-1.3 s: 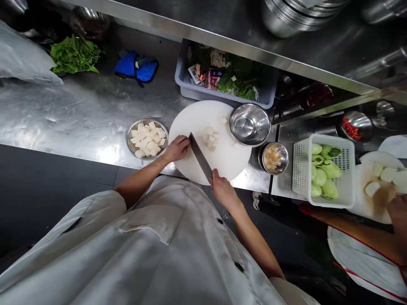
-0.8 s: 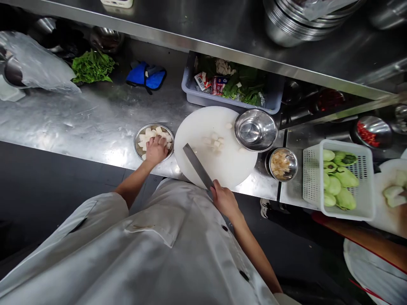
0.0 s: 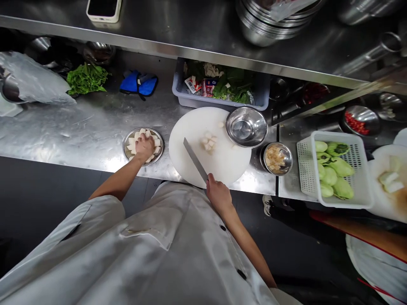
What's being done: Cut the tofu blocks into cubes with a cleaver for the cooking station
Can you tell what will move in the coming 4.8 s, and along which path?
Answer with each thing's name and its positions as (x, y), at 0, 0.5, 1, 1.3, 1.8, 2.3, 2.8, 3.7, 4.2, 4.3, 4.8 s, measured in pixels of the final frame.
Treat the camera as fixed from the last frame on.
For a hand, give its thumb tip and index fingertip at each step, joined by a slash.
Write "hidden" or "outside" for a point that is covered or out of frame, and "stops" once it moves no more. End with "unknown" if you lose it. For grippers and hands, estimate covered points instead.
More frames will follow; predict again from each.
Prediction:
steel cleaver: (196, 162) (214, 161) (215, 163) (212, 163) (216, 162) (208, 166) (221, 152) (264, 189) (240, 172) (236, 172) (214, 166)
pile of tofu cubes: (209, 142) (209, 142) (209, 142) (209, 142) (209, 142) (209, 142) (209, 142) (209, 142) (209, 142) (209, 142) (224, 151)
single white tofu piece: hidden (165, 131) (165, 131) (165, 131) (165, 131) (168, 125) (195, 134) hidden hidden hidden hidden
left hand: (150, 143)/(150, 140) (181, 147)/(183, 142) (194, 154)/(200, 148) (200, 155)/(202, 152) (196, 150)/(198, 147) (170, 128)/(166, 124) (191, 135)/(194, 130) (220, 128)/(225, 122) (228, 158)/(236, 148) (225, 161)/(232, 153) (213, 157)/(214, 139)
right hand: (209, 183)/(210, 180) (222, 181)/(223, 179) (223, 187)/(224, 185) (221, 188)/(221, 186) (219, 185)/(219, 186) (224, 181)/(223, 181) (243, 159)/(244, 159) (266, 204)/(263, 209) (240, 182)/(237, 187) (237, 185)/(236, 191) (214, 178)/(215, 184)

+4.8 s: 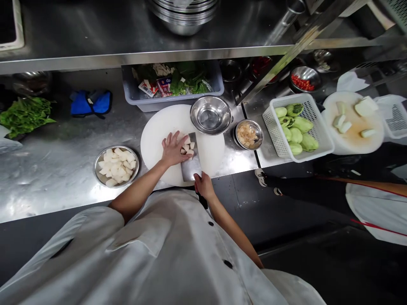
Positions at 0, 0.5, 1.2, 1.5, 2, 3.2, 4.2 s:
steel cleaver: (191, 163) (187, 165) (220, 170) (204, 160) (211, 160) (187, 153) (189, 155)
pile of tofu cubes: (188, 147) (183, 139) (209, 118) stops
left hand: (189, 154)/(184, 137) (190, 147)/(184, 133) (189, 113)/(191, 110) (183, 144)/(185, 141) (208, 110)/(210, 109) (127, 163)/(127, 159) unknown
right hand: (194, 174)/(198, 179) (190, 174)/(194, 179) (227, 184)/(229, 189) (207, 174)/(210, 179) (214, 178)/(217, 184) (194, 168)/(197, 170) (196, 170)/(199, 174)

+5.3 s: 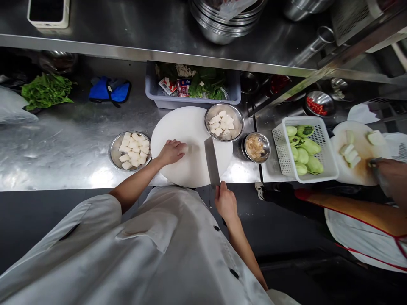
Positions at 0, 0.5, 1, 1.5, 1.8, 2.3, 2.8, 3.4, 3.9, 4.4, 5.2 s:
steel cleaver: (212, 164) (192, 159) (199, 157) (202, 160) (212, 172) (216, 174) (221, 162) (209, 163) (205, 158) (207, 157) (213, 163)
handful of tofu blocks: (182, 149) (172, 150) (172, 150) (172, 150) (186, 149) (217, 156) (231, 120) hidden hidden hidden hidden
handful of tofu blocks: hidden hidden hidden hidden hidden hidden hidden hidden hidden (133, 152) (186, 147)
left hand: (183, 152)/(185, 147) (181, 152)/(183, 149) (174, 156)/(175, 150) (166, 143)/(169, 139) (189, 152)/(191, 143) (214, 163)/(215, 152) (224, 121)/(226, 118) (143, 162)/(136, 152) (146, 156)/(140, 148) (141, 153)/(137, 153) (184, 152)/(183, 146)
right hand: (218, 187)/(217, 187) (204, 184)/(203, 181) (204, 179)/(204, 181) (212, 183)/(212, 185) (215, 188)/(216, 193) (218, 189)/(219, 193) (223, 179)/(223, 183) (217, 182)/(217, 184) (213, 175)/(213, 174) (213, 174)/(213, 174) (218, 182)/(218, 184)

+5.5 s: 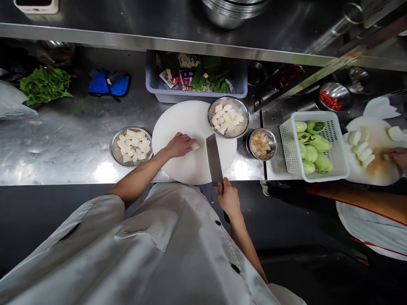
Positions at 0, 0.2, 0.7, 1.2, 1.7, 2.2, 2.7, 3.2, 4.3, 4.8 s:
steel cleaver: (215, 162) (211, 158) (203, 156) (211, 158) (213, 163) (195, 165) (198, 162) (188, 176) (230, 177) (202, 167)
handful of tofu blocks: (193, 146) (194, 145) (194, 145) (194, 145) (187, 148) (199, 139) (199, 139) (199, 139) (189, 140) (199, 146)
left hand: (190, 150)/(195, 143) (192, 147)/(196, 145) (192, 147)/(195, 148) (181, 150)/(184, 139) (185, 151)/(189, 145) (181, 154)/(183, 151) (179, 155)/(181, 150) (168, 148)/(170, 144) (185, 143)/(180, 129) (201, 146)/(202, 140)
right hand: (220, 184)/(220, 184) (218, 184)/(218, 184) (212, 178)/(212, 179) (216, 183)/(216, 185) (221, 185)/(222, 184) (209, 191)/(209, 191) (208, 185)/(209, 186) (208, 194)/(209, 194) (234, 193)/(234, 200) (204, 179)/(205, 185)

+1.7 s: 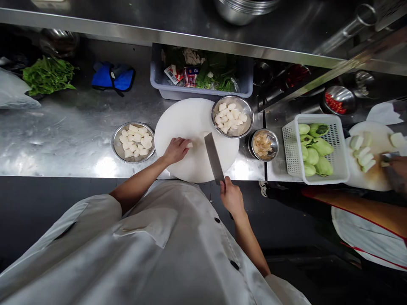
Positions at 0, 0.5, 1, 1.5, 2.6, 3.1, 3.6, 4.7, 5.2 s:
steel cleaver: (215, 161) (196, 162) (199, 159) (189, 173) (231, 176) (204, 164) (236, 166) (221, 164) (219, 161)
handful of tofu blocks: (189, 145) (201, 137) (201, 137) (201, 137) (192, 137) (202, 143) (231, 109) hidden hidden
left hand: (187, 148)/(192, 143) (182, 151)/(185, 148) (181, 152)/(183, 147) (170, 144)/(172, 140) (187, 140)/(183, 126) (204, 144)/(204, 138) (235, 98)/(235, 102) (142, 149)/(133, 137) (143, 146)/(138, 137)
right hand: (221, 183)/(222, 182) (209, 188)/(209, 188) (209, 183)/(210, 184) (208, 191)/(209, 192) (234, 192)/(234, 198) (206, 176)/(206, 182) (237, 182)/(235, 189) (223, 183)/(224, 187) (222, 180)/(223, 184)

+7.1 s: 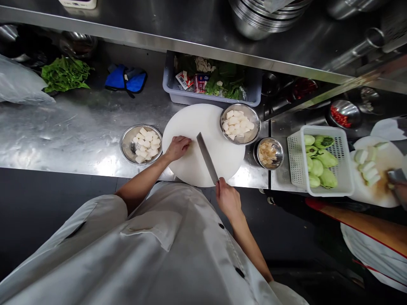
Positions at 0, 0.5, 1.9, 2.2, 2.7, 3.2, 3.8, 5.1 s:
steel cleaver: (208, 160) (203, 156) (202, 159) (198, 163) (205, 157) (201, 157) (205, 158) (194, 163)
left hand: (187, 146)/(191, 144) (190, 146)/(192, 145) (184, 150)/(188, 145) (163, 139)/(164, 133) (148, 149)/(145, 139) unknown
right hand: (217, 184)/(218, 185) (211, 177)/(213, 178) (213, 182)/(214, 181) (210, 184)/(211, 185) (213, 176)/(214, 176) (210, 176)/(211, 177) (215, 180)/(216, 180) (207, 179)/(208, 178)

